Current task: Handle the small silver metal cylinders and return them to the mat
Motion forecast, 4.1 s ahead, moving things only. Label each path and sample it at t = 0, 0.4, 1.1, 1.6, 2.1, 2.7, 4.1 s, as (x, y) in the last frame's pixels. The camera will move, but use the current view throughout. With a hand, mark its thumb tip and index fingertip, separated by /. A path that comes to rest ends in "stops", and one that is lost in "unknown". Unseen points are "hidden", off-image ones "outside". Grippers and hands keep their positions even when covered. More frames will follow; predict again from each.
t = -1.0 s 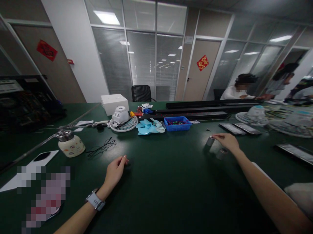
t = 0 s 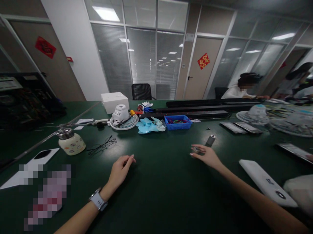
wide silver metal cylinder: (197, 150) (143, 168) (141, 170) (157, 161) (223, 148) stops
left hand: (133, 158)/(135, 162) (139, 166)/(142, 160) (137, 167)/(139, 167) (133, 163)/(131, 159) (134, 163)/(132, 158) (124, 154)/(128, 155) (127, 156)/(129, 157)
right hand: (192, 154)/(191, 146) (136, 177)/(138, 166) (134, 179)/(138, 170) (153, 168)/(153, 158) (214, 145)/(226, 139) (131, 168)/(132, 163) (216, 140)/(222, 133)

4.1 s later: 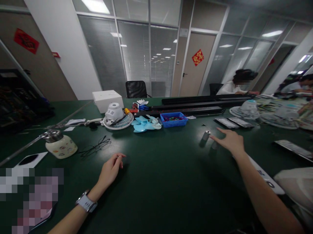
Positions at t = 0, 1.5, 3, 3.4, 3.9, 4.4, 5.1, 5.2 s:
slim silver metal cylinder: (205, 136) (133, 168) (202, 133) (202, 136) stops
left hand: (122, 156)/(125, 157) (132, 160)/(127, 159) (131, 162)/(129, 160) (118, 153)/(121, 162) (117, 157)/(122, 162) (120, 154)/(121, 163) stops
right hand: (211, 136)/(217, 129) (134, 172)/(140, 164) (197, 133)/(201, 130) (134, 167)/(134, 158) (179, 131)/(179, 130) (204, 130)/(204, 129) stops

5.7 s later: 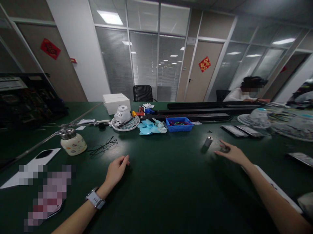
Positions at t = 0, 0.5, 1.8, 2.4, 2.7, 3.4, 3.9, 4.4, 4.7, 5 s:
wide silver metal cylinder: (224, 150) (175, 155) (166, 159) (203, 153) (219, 150) stops
tiny metal screw: hidden hidden hidden (136, 164) (136, 164) (221, 144) (220, 144) hidden hidden hidden
left hand: (129, 156)/(128, 165) (135, 161)/(136, 161) (137, 162)/(134, 156) (126, 157)/(130, 160) (128, 156)/(131, 155) (133, 156)/(133, 158) (133, 157)/(133, 159) stops
right hand: (215, 149)/(219, 140) (171, 160)/(173, 146) (162, 165)/(162, 152) (199, 148)/(204, 138) (138, 170)/(138, 160) (222, 143)/(220, 143) (221, 144)/(221, 144) (220, 143)/(222, 140) (208, 142)/(212, 136) (196, 144)/(201, 143)

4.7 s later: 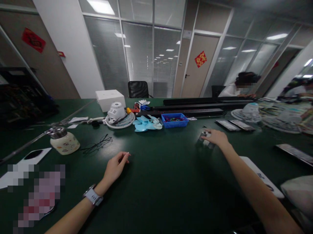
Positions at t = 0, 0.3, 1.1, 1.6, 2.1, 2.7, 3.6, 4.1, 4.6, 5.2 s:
slim silver metal cylinder: (203, 136) (197, 137) (143, 163) (144, 163) (197, 138) (202, 136) stops
wide silver metal cylinder: (211, 145) (211, 145) (211, 145) (211, 145) (211, 145) (211, 145) (211, 145) (211, 145) (211, 145) (200, 142)
left hand: (129, 154)/(130, 156) (130, 155)/(131, 157) (142, 157)/(138, 149) (135, 161)/(133, 150) (124, 154)/(129, 151) (122, 155)/(127, 154) (124, 155)/(128, 155) (124, 155)/(128, 155) (125, 155)/(129, 156) (128, 156)/(131, 156)
right hand: (202, 137)/(207, 131) (191, 140)/(196, 138) (141, 170)/(144, 163) (143, 169)/(141, 158) (197, 136)/(198, 132) (135, 166)/(133, 157) (205, 129)/(206, 130) (203, 130)/(204, 130) (202, 132)/(207, 130) (195, 147)/(195, 140)

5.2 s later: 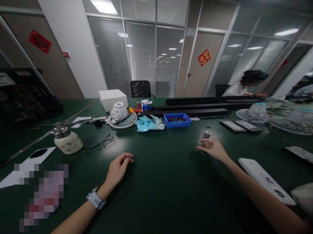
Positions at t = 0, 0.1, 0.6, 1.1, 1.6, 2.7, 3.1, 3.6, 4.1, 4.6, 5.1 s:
slim silver metal cylinder: (206, 136) (206, 136) (206, 136) (206, 136) (206, 136) (206, 136) (206, 136) (206, 136) (207, 135) (157, 155) (143, 164)
wide silver metal cylinder: (203, 144) (186, 146) (141, 166) (142, 166) (197, 146) (216, 146) stops
left hand: (129, 157)/(133, 156) (132, 158)/(135, 156) (142, 166)/(142, 156) (135, 156)/(129, 153) (134, 160)/(131, 155) (121, 155)/(127, 155) (123, 155)/(127, 156) (124, 156)/(128, 157) (124, 156)/(128, 157) (135, 160)/(136, 154) (143, 160)/(140, 157)
right hand: (199, 148)/(198, 141) (184, 150)/(184, 142) (140, 173)/(144, 158) (141, 173)/(142, 160) (193, 149)/(196, 142) (169, 150)/(168, 149) (219, 141)/(220, 141) (219, 140)/(221, 142) (204, 135)/(209, 131) (157, 158)/(158, 145) (143, 169)/(142, 155)

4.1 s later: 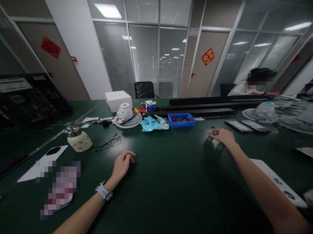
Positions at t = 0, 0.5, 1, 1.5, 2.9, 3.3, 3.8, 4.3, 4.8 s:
slim silver metal cylinder: (212, 135) (164, 153) (150, 162) (157, 160) (212, 137) stops
wide silver metal cylinder: (221, 146) (221, 146) (221, 146) (221, 146) (221, 146) (221, 146) (221, 146) (204, 146) (151, 163)
left hand: (131, 154)/(135, 156) (142, 158)/(143, 153) (150, 159)/(147, 156) (141, 161)/(138, 155) (128, 157)/(132, 165) (128, 157)/(131, 165) (129, 157)/(131, 166) (134, 157)/(138, 161) (150, 163)/(151, 157)
right hand: (209, 135)/(214, 131) (163, 157)/(163, 144) (149, 167)/(148, 153) (155, 163)/(154, 155) (188, 132)/(188, 131) (215, 130)/(217, 130) (214, 132)/(218, 132) (199, 149)/(199, 143) (148, 172)/(148, 156)

